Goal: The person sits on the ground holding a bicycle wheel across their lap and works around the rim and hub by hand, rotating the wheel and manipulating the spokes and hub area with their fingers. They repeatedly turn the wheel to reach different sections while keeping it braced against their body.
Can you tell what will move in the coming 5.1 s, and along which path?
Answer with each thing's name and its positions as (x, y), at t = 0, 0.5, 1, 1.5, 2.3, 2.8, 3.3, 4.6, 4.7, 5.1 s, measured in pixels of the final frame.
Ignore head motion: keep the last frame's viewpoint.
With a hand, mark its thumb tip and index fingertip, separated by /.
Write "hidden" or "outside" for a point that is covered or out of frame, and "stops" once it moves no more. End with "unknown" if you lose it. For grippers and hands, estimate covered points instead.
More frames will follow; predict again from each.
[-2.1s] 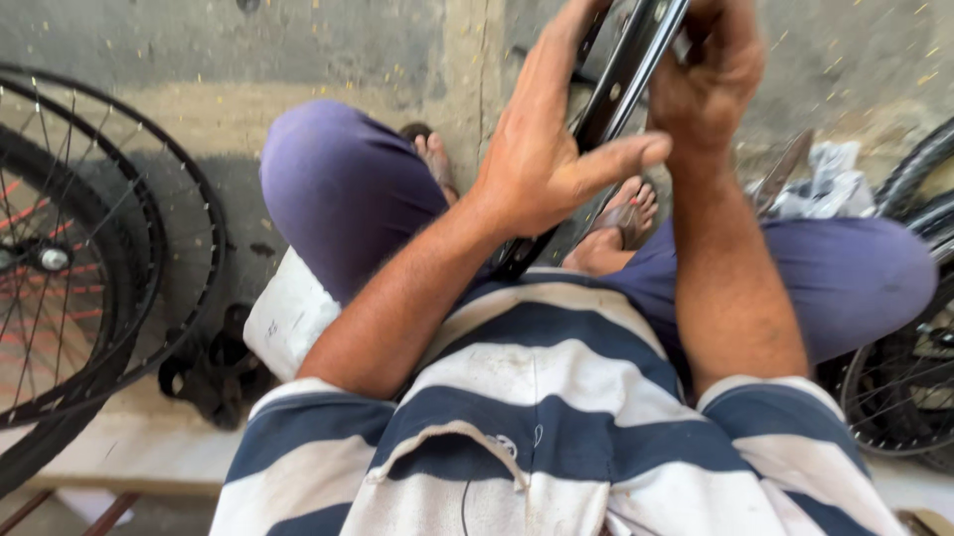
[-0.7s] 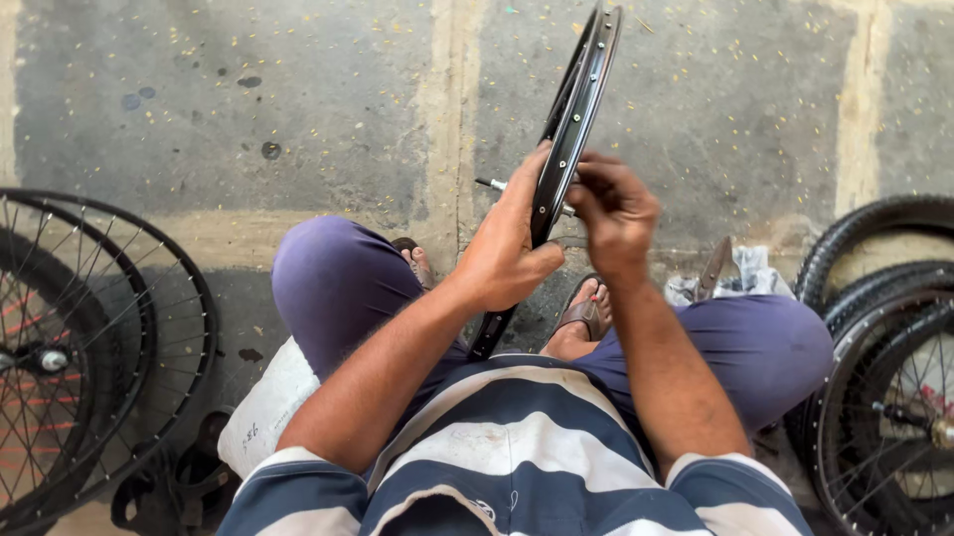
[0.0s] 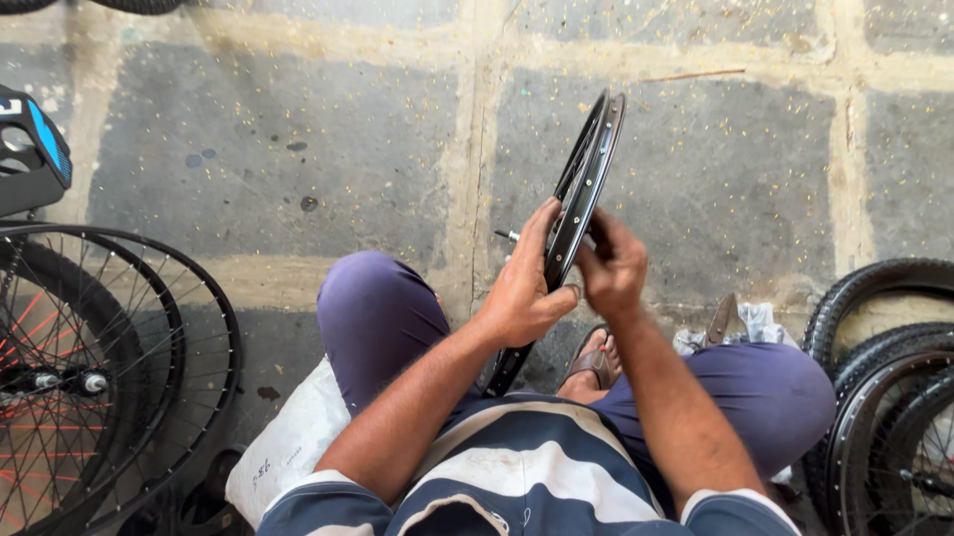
left hand: (567, 291)/(548, 200) (553, 224)/(579, 228) (539, 218)/(578, 239) (567, 227)/(591, 242) (561, 220)/(590, 228) (528, 200)/(595, 219) (548, 291)/(552, 237) (568, 208)/(594, 222) (575, 207)/(599, 222) (552, 217)/(574, 216)
right hand: (577, 240)/(580, 207) (586, 244)/(585, 211) (563, 237)/(586, 222) (583, 251)/(580, 211) (598, 242)/(597, 218) (581, 247)/(577, 215) (574, 217)/(596, 190) (590, 238)/(588, 199) (590, 236)/(582, 193) (551, 219)/(595, 224)

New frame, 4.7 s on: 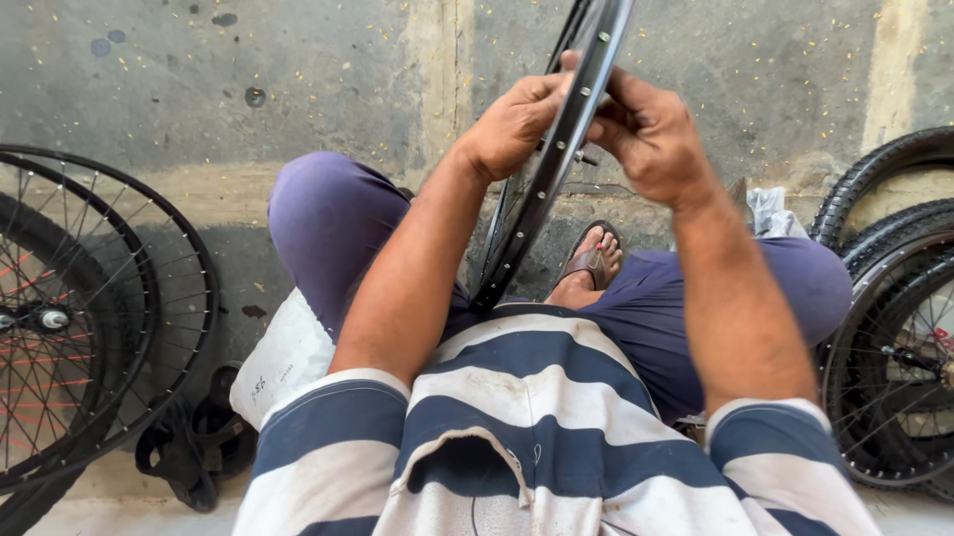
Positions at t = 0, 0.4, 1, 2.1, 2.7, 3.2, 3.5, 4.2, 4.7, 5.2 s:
black spoked bicycle wheel without tire: (552, 143) (555, 139) (564, 128) (564, 129) (555, 126) (554, 123) (560, 128) (551, 120) (564, 129) (560, 135)
left hand: (571, 85)/(601, 103) (543, 101)/(570, 97) (565, 101)/(587, 80) (523, 66)/(606, 100) (542, 104)/(566, 85) (546, 93)/(575, 102) (562, 87)/(594, 90) (495, 100)/(541, 89) (575, 229)/(539, 142) (559, 215)/(556, 116)
right hand: (589, 125)/(580, 66) (541, 104)/(596, 108) (571, 129)/(572, 88) (570, 132)/(576, 90) (574, 101)/(593, 85) (576, 133)/(583, 109) (575, 118)/(588, 74) (537, 106)/(575, 86) (552, 86)/(598, 97) (630, 42)/(625, 27)

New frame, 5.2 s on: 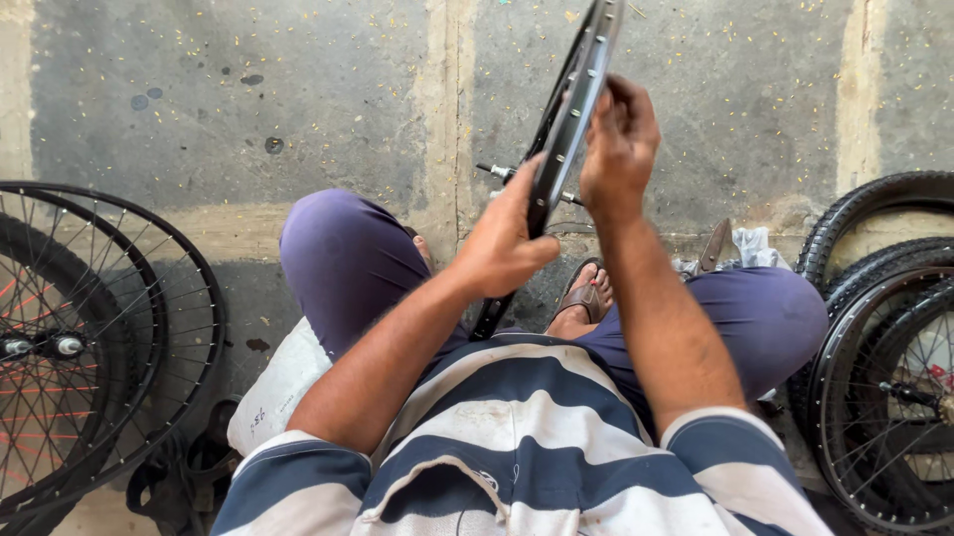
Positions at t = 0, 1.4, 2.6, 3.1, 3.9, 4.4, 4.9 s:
black spoked bicycle wheel without tire: (549, 173) (552, 174) (553, 174) (541, 170) (541, 172) (533, 202) (538, 208)
left hand: (549, 243)/(544, 156) (532, 191)/(531, 138) (557, 150)/(572, 176) (488, 139)/(547, 145) (545, 218)/(520, 113) (537, 138)/(563, 129) (559, 159)/(588, 135)
right hand: (607, 94)/(602, 82) (535, 157)/(573, 156) (569, 182)/(555, 143) (539, 157)/(565, 131) (568, 134)/(549, 114) (555, 141)/(574, 137) (581, 177)/(578, 149)

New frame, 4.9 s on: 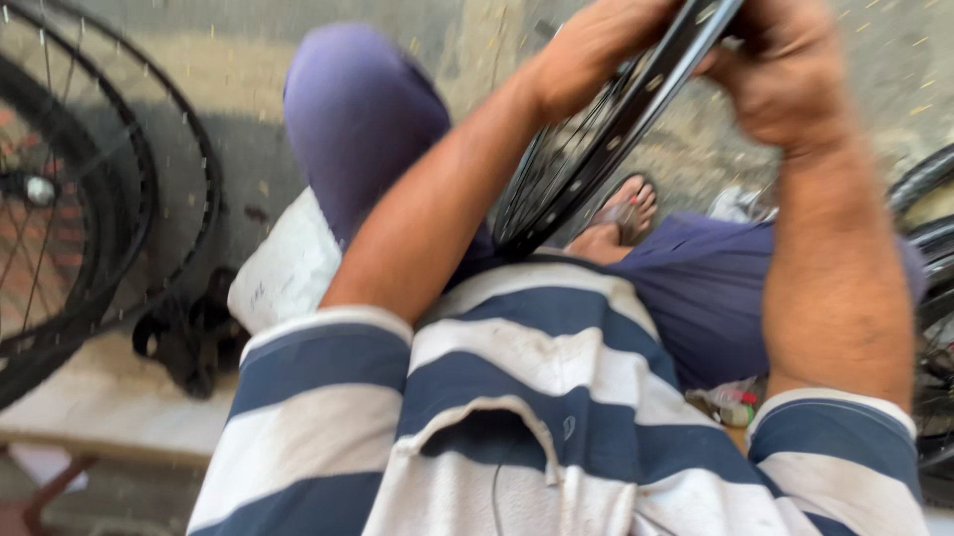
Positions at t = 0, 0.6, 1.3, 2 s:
black spoked bicycle wheel without tire: (614, 104) (641, 51) (635, 48) (620, 46)
left hand: (664, 35)/(707, 5) (628, 38)/(662, 21) (636, 12)/outside (617, 2)/outside
right hand: (693, 69)/(697, 25) (649, 17)/(700, 27) (643, 34)/outside (628, 25)/outside

